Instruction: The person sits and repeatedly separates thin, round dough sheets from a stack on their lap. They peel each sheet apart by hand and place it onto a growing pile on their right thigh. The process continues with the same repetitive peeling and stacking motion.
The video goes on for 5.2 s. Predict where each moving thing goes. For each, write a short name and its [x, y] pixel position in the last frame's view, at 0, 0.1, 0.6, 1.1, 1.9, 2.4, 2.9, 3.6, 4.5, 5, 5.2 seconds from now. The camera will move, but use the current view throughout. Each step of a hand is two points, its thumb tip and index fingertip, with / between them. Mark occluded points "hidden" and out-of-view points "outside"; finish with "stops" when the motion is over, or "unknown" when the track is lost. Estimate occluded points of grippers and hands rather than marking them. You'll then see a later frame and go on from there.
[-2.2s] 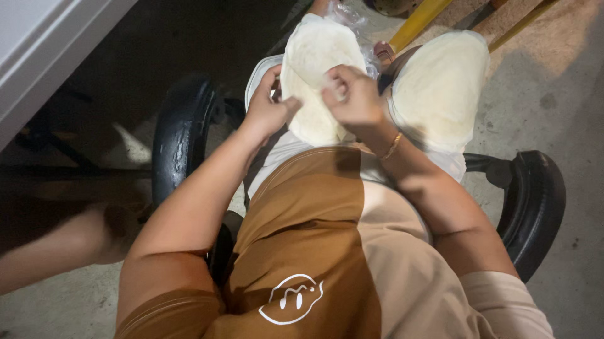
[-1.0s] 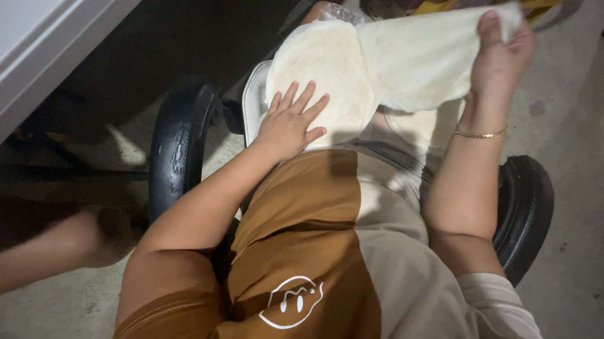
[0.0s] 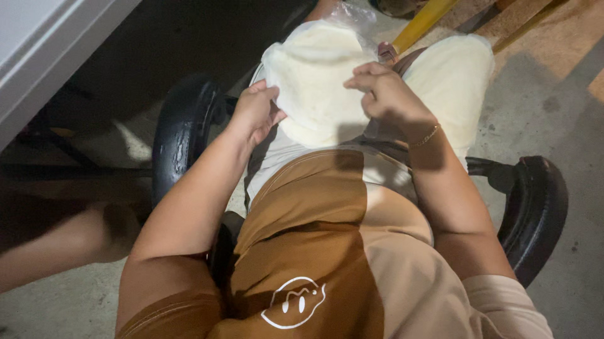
thin round dough sheet: [316, 83] [320, 78] [324, 65] [327, 70] [324, 83] [319, 83] [319, 82] [320, 82] [319, 82] [320, 95] [314, 95]
left hand: [278, 88]/[288, 81] [281, 85]/[290, 80] [292, 95]/[301, 89] [298, 90]/[302, 85] [273, 115]/[272, 103] [280, 113]/[267, 116] [301, 113]/[298, 117] [304, 114]/[301, 112] [313, 110]/[312, 90] [307, 101]/[303, 78] [292, 87]/[291, 71]
right hand: [369, 96]/[349, 85] [357, 95]/[339, 84] [316, 110]/[309, 86] [323, 103]/[318, 96] [315, 119]/[311, 112] [308, 130]/[307, 126] [314, 112]/[314, 110] [319, 96]/[316, 89] [313, 95]/[314, 75] [324, 88]/[319, 80] [319, 94]/[315, 83]

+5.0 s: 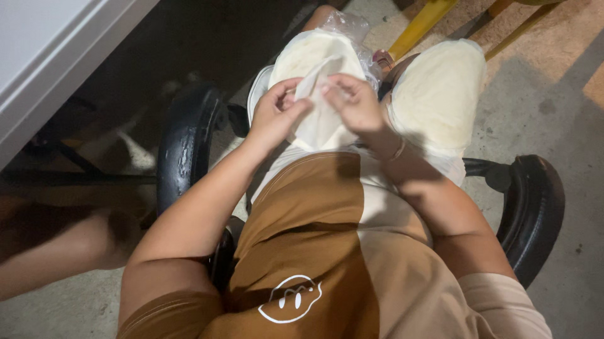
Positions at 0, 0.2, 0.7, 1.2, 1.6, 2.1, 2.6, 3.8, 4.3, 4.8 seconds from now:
thin round dough sheet: [319, 96] [313, 95] [319, 91] [328, 99] [316, 103] [350, 90] [410, 78] [491, 74] [439, 90] [443, 91]
thin round dough sheet: hidden hidden hidden [298, 103] [296, 105] [297, 95] [304, 85] [316, 86] stops
left hand: [308, 104]/[304, 82] [293, 90]/[292, 75] [308, 96]/[311, 82] [287, 79]/[297, 71] [295, 84]/[300, 71] [267, 55]/[273, 65] [261, 58]/[270, 63] [278, 82]/[281, 80] [283, 82]/[286, 78] [285, 87]/[287, 85]
right hand: [324, 91]/[319, 83] [319, 97]/[315, 87] [314, 95]/[314, 74] [338, 75]/[337, 68] [317, 78]/[316, 78] [384, 42]/[380, 48] [467, 43]/[462, 59] [565, 39]/[559, 67] [475, 77]/[473, 90] [455, 67]/[462, 62]

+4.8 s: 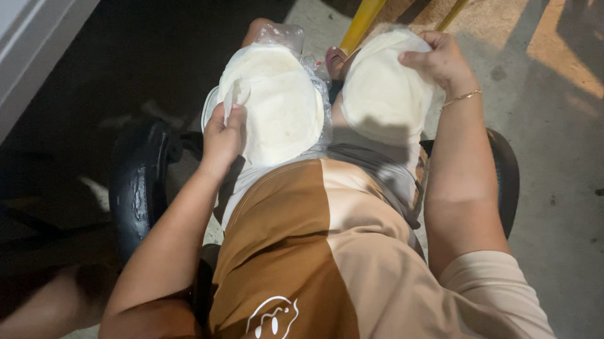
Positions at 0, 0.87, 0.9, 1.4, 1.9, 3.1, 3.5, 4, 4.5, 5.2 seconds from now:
thin round dough sheet: [271, 102] [271, 102] [272, 103] [273, 105] [286, 113] [273, 100] [336, 49] [383, 92] stops
thin round dough sheet: hidden hidden hidden hidden hidden hidden [273, 107] [266, 104] [264, 103] [260, 107]
left hand: [238, 108]/[241, 104] [235, 109]/[235, 98] [234, 109]/[233, 96] [279, 139]/[265, 103] [265, 121]/[249, 84] [203, 81]/[225, 73] [235, 93]/[236, 75] [245, 104]/[249, 93] [259, 106]/[250, 91] [239, 105]/[239, 93]
right hand: [400, 58]/[406, 51] [421, 42]/[419, 28] [422, 39]/[421, 26] [276, 90]/[271, 79] [285, 81]/[271, 72] [321, 58]/[310, 53] [346, 7]/outside [254, 104]/[243, 82] [255, 100]/[249, 67] [260, 99]/[253, 68]

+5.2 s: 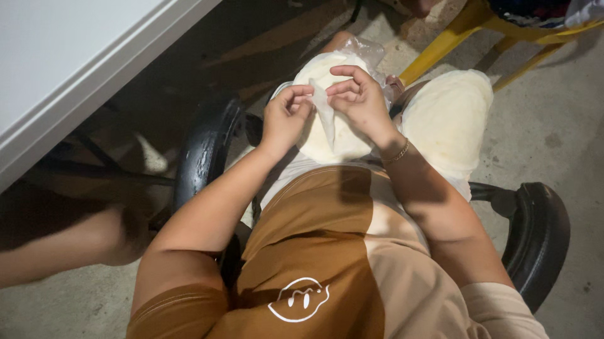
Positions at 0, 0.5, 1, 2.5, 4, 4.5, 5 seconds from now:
thin round dough sheet: [326, 108] [328, 112] [333, 111] [329, 95] [329, 103] [325, 107] [325, 113]
left hand: [309, 101]/[311, 91] [322, 103]/[319, 93] [319, 106]/[322, 98] [310, 92]/[308, 87] [314, 94]/[317, 90] [311, 86]/[311, 83] [310, 92]/[310, 90]
right hand: [330, 101]/[332, 72] [329, 107]/[328, 80] [323, 105]/[329, 75] [339, 96]/[335, 85] [336, 86]/[333, 77] [337, 90]/[329, 82] [332, 89]/[334, 84]

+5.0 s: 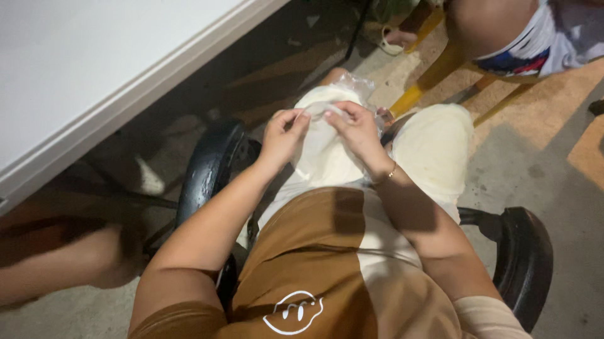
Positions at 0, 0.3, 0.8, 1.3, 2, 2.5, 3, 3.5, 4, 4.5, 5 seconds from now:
thin round dough sheet: [319, 137] [315, 137] [323, 134] [322, 141] [319, 145] [320, 141] [315, 143] [324, 137] [322, 131] [316, 136] [358, 120]
thin round dough sheet: hidden hidden hidden hidden hidden hidden hidden hidden [302, 133] [299, 131] [305, 117]
left hand: [306, 117]/[305, 115] [317, 130]/[310, 115] [306, 119]/[312, 115] [320, 134]/[312, 117] [304, 123]/[304, 118] [305, 120]/[305, 117] [317, 124]/[313, 118] [308, 113]/[308, 112] [299, 103]/[297, 105] [317, 124]/[306, 116] [283, 91]/[275, 94]
right hand: [326, 114]/[328, 110] [318, 127]/[318, 119] [319, 125]/[326, 109] [319, 126]/[320, 121] [324, 120]/[328, 114] [327, 118]/[329, 110] [321, 120]/[320, 117] [325, 117]/[327, 114] [339, 106]/[344, 106] [321, 118]/[320, 113] [383, 89]/[385, 93]

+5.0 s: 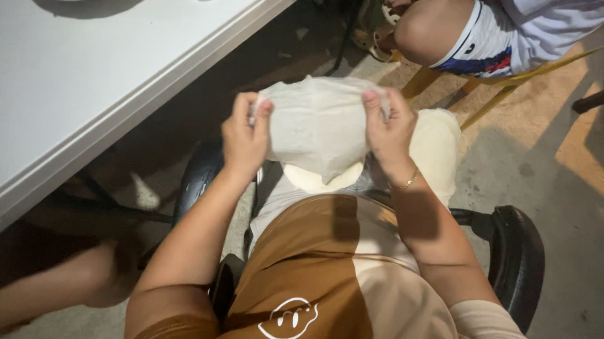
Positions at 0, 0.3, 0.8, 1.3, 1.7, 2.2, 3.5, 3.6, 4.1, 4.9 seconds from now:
thin round dough sheet: [343, 124] [364, 118] [470, 128] [451, 121] [416, 144] [422, 145] hidden hidden hidden hidden
thin round dough sheet: [291, 124] [282, 122] [240, 145] [240, 122] [244, 135] [321, 158] [420, 145] stops
thin round dough sheet: [323, 177] [323, 177] [323, 177] [323, 177] [323, 177] [323, 177] [323, 177] [323, 177] [323, 177] [314, 132]
left hand: [268, 101]/[260, 104] [244, 93]/[238, 98] [230, 92]/[231, 101] [227, 92]/[224, 99] [240, 95]/[239, 103] [340, 133]/[340, 126] [408, 169]/[413, 166] [404, 171]/[410, 167] [313, 130]/[310, 112] [283, 143]/[283, 143]
right hand: [366, 93]/[369, 96] [404, 81]/[405, 82] [486, 92]/[492, 95] [515, 94]/[510, 97] [448, 143]/[455, 130] [450, 132]/[467, 114] [452, 177]/[450, 171] [455, 178]/[452, 173] [469, 154]/[464, 148] [295, 187]/[296, 173]

